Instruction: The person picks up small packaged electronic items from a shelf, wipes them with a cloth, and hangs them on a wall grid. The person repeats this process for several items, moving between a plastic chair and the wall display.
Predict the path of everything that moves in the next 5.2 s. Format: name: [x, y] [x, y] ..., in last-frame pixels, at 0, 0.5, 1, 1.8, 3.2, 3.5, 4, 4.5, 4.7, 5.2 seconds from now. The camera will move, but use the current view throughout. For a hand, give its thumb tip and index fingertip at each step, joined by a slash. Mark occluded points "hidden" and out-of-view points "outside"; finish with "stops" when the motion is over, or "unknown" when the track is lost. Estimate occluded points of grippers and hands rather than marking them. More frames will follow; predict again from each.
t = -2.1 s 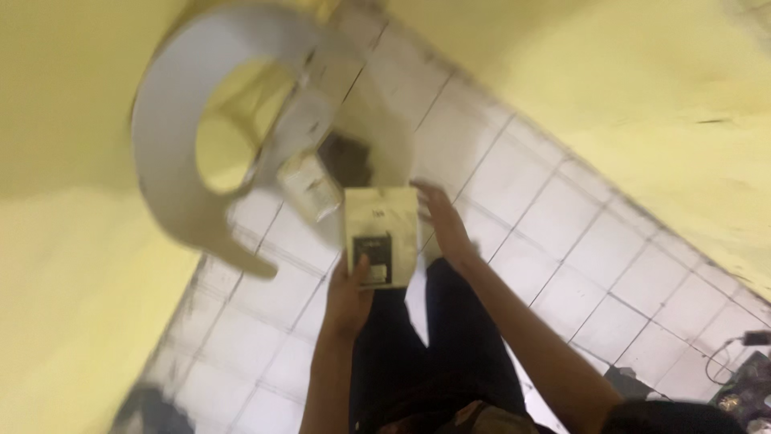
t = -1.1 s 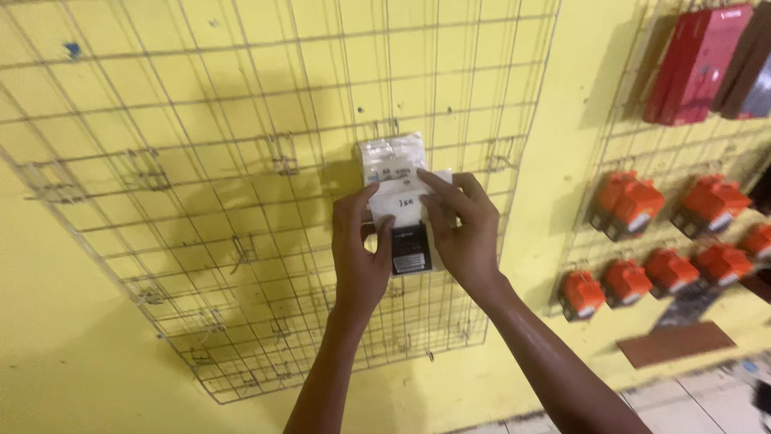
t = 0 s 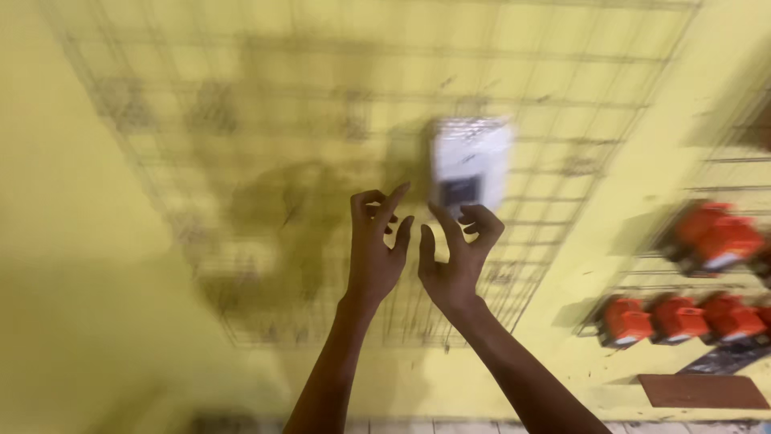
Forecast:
glossy white pouch with grey battery: outside outside outside outside [452, 374] [493, 406] [550, 382] [411, 423] outside outside
dark folded cloth: outside outside outside outside [488, 407] [536, 380] [592, 382] [559, 342] [465, 369] outside
left hand: [408, 223]/[407, 188] outside outside outside [438, 396]/[466, 385] [477, 404]/[485, 387] [551, 372]/[539, 344] [501, 396]/[527, 381] [433, 411]/[450, 379] outside
right hand: [426, 225]/[432, 201] outside outside outside outside/[480, 389] [532, 405]/[531, 358] [575, 396]/[568, 349] [526, 380]/[537, 323] [454, 411]/[449, 350] outside

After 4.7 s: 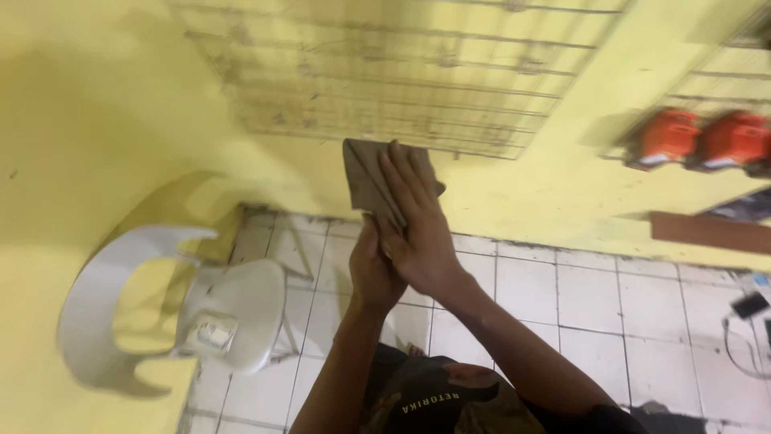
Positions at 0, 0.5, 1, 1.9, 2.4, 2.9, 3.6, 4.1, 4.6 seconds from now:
glossy white pouch with grey battery: [286, 233] [170, 246] [183, 328] [358, 197] [486, 14] outside outside outside hidden
dark folded cloth: [388, 181] [85, 301] [180, 279] [207, 261] stops
left hand: [368, 218]/[398, 192] [151, 297]/[172, 257] [183, 341]/[189, 328] [342, 221]/[323, 180] [470, 38]/outside outside outside [345, 20]/outside [227, 287]/[213, 281]
right hand: [385, 222]/[388, 159] [197, 319]/[159, 287] [216, 269]/[229, 274] [375, 192]/[371, 198] [512, 33]/outside outside outside [357, 36]/outside [270, 234]/[259, 222]

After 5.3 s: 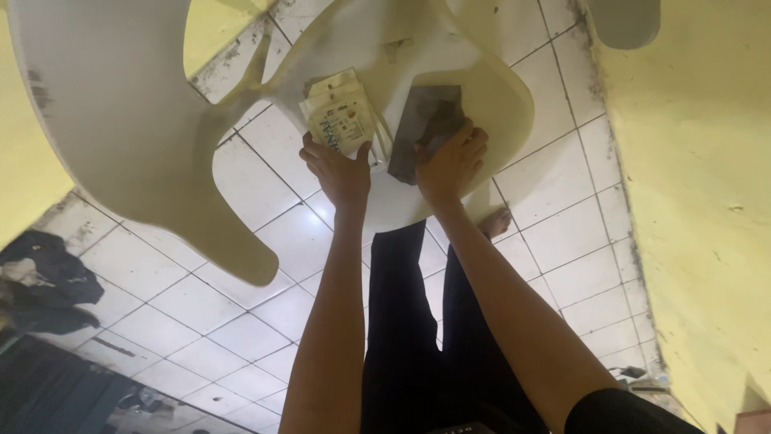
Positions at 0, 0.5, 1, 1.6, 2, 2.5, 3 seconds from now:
small packet with blue print: [340, 121] [352, 122] [464, 306] outside outside outside outside
dark folded cloth: [425, 130] [488, 168] outside outside outside hidden outside
left hand: [369, 144]/[308, 131] [353, 157]/[332, 152] [450, 311]/[458, 277] outside outside outside outside
right hand: [417, 147]/[471, 116] [476, 169]/[491, 158] [526, 331]/[559, 307] outside outside outside outside

